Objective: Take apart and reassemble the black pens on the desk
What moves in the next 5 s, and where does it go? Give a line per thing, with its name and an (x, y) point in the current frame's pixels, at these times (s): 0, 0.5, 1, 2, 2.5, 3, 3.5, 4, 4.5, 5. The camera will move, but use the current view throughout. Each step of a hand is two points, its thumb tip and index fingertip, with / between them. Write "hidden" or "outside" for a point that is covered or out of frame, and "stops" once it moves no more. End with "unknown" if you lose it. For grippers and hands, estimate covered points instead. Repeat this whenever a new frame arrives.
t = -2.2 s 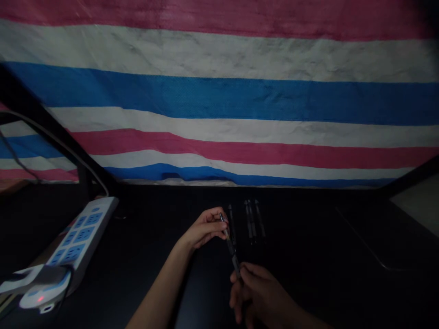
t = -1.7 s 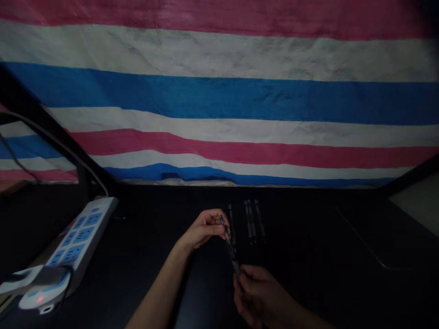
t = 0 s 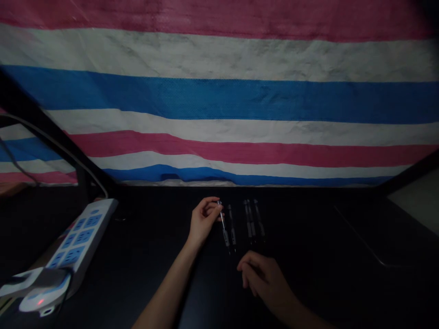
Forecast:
black pen: (224, 228) (227, 234) (228, 221) (238, 216) (240, 217) (236, 221) stops
black pen: (232, 228) (232, 228) (232, 228) (243, 218) (243, 218) (239, 221) stops
black pen: (248, 222) (248, 222) (248, 222) (249, 216) (252, 218) (277, 234) (253, 255) (238, 262) (239, 256) (240, 255)
left hand: (223, 207)/(219, 200) (228, 217)/(226, 206) (236, 259)/(247, 242) (243, 244)/(250, 238) (243, 244)/(249, 237) (237, 236)/(239, 230) (228, 240)/(243, 268) (227, 241)/(231, 266) (223, 243)/(228, 272) (221, 242)/(229, 273)
right hand: (241, 265)/(239, 275) (242, 261)/(238, 271) (268, 242)/(258, 233) (257, 246)/(247, 237) (258, 244)/(248, 243) (292, 239)/(289, 236) (283, 268)/(288, 281) (255, 268)/(248, 291) (263, 260)/(262, 287) (267, 261)/(265, 283)

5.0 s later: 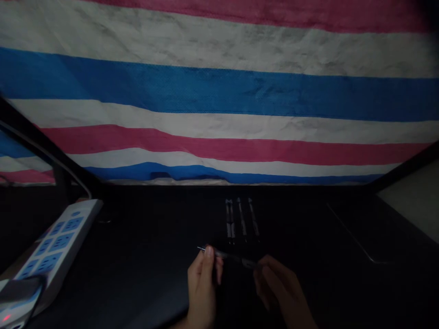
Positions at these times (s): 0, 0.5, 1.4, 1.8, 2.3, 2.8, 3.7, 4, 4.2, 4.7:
black pen: (232, 259) (232, 256) (236, 254) (233, 257) (231, 262) (230, 257) (231, 257) (231, 256) (231, 251) (222, 238)
left hand: (212, 245)/(221, 277) (211, 244)/(220, 278) (204, 240)/(217, 270) (210, 244)/(219, 278) (209, 249)/(218, 282) (210, 242)/(219, 275) (211, 240)/(218, 266) (214, 239)/(220, 264) (217, 236)/(226, 248) (223, 229)/(211, 205)
right hand: (260, 264)/(258, 286) (258, 265)/(256, 275) (281, 270)/(289, 273) (260, 268)/(260, 266) (255, 275)/(251, 274) (253, 269)/(248, 277) (247, 267)/(249, 286) (248, 259)/(251, 286) (247, 261)/(248, 282) (249, 257)/(242, 268)

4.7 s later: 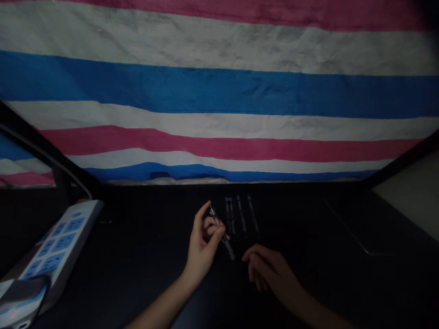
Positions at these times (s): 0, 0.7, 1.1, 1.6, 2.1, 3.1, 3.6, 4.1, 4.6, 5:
black pen: (223, 235) (222, 236) (221, 235) (222, 238) (219, 233) (225, 222) stops
black pen: (242, 218) (242, 218) (242, 218) (242, 218) (242, 218) (242, 218) (254, 228) (256, 249) (238, 269) (237, 266)
left hand: (224, 226)/(211, 203) (224, 225)/(216, 205) (223, 223)/(215, 205) (225, 225)/(217, 207) (221, 221)/(215, 203) (226, 245)/(232, 213) (240, 249)/(228, 278) (232, 241)/(244, 258) (222, 259)/(225, 285) (219, 257)/(217, 282)
right hand: (249, 252)/(242, 263) (248, 254)/(242, 266) (248, 254)/(242, 265) (248, 255)/(242, 265) (247, 256)/(241, 266) (250, 259)/(238, 246) (266, 255)/(254, 253) (288, 269)/(296, 284) (269, 263)/(266, 279) (261, 262)/(257, 268)

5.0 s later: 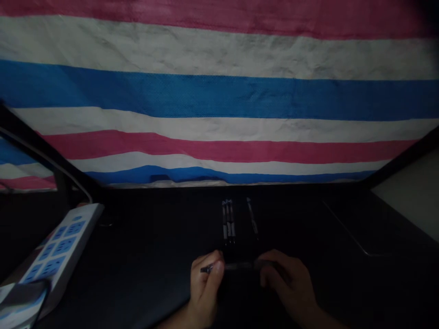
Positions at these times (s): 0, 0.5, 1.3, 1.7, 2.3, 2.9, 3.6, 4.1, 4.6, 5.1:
black pen: (235, 267) (233, 264) (233, 263) (231, 261) (232, 263) (232, 267) (233, 264) (233, 265) (233, 259) (234, 251)
left hand: (218, 258)/(216, 284) (213, 253)/(211, 281) (213, 254)/(213, 280) (210, 253)/(211, 279) (210, 254)/(211, 279) (211, 256)/(214, 284) (212, 253)/(213, 280) (211, 252)/(212, 281) (214, 246)/(217, 270) (226, 240)/(225, 233)
right hand: (260, 263)/(256, 269) (260, 259)/(264, 282) (261, 257)/(262, 269) (272, 261)/(276, 262) (281, 262)/(285, 261) (262, 267)/(257, 270) (262, 272)/(257, 263) (255, 274)/(252, 264) (255, 270)/(251, 262) (249, 267)/(245, 264)

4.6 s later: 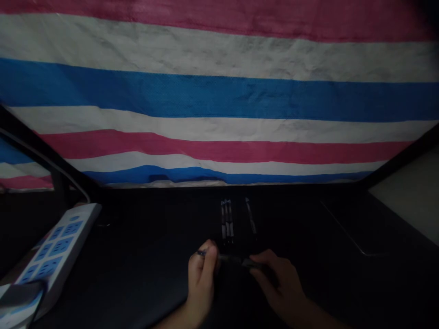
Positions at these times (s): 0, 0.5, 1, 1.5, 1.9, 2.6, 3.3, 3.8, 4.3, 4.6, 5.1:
black pen: (231, 259) (232, 251) (219, 241) (218, 240) (218, 238) (212, 234) (218, 221) stops
black pen: (251, 218) (251, 218) (251, 218) (251, 218) (251, 218) (251, 218) (251, 218) (258, 234) (235, 257) (230, 263) (229, 266)
left hand: (212, 245)/(215, 269) (224, 240)/(224, 233) (218, 224)/(211, 211) (217, 223)/(209, 212) (215, 221)/(207, 211) (210, 218)/(204, 203) (217, 232)/(217, 229) (253, 273)/(251, 291) (221, 251)/(229, 284) (215, 256)/(218, 287) (214, 257)/(217, 289)
right hand: (253, 270)/(249, 262) (247, 266)/(243, 264) (247, 267)/(238, 260) (247, 266)/(238, 259) (247, 265)/(238, 259) (247, 265)/(238, 258) (268, 248)/(245, 234) (271, 244)/(269, 241) (267, 248)/(265, 253) (255, 259)/(250, 271) (259, 268)/(254, 267)

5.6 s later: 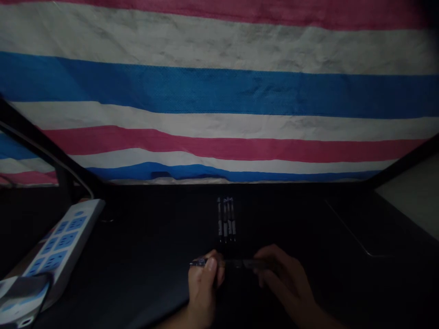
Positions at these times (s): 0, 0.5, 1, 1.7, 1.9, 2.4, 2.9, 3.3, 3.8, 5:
black pen: (230, 263) (229, 264) (230, 261) (229, 253) (229, 253) (231, 257) (230, 261) (230, 261) (230, 262) (211, 228)
left hand: (213, 256)/(218, 285) (212, 257)/(218, 284) (212, 254)/(220, 284) (207, 249)/(217, 278) (208, 249)/(218, 278) (214, 252)/(222, 282) (212, 254)/(222, 282) (213, 253)/(222, 281) (213, 252)/(221, 280) (210, 217)/(198, 200)
right hand: (262, 266)/(256, 274) (265, 256)/(260, 272) (264, 257)/(256, 263) (281, 248)/(281, 249) (283, 247)/(281, 246) (268, 259)/(265, 256) (262, 267)/(256, 260) (256, 266)/(254, 258) (254, 269)/(250, 273) (249, 266)/(241, 265)

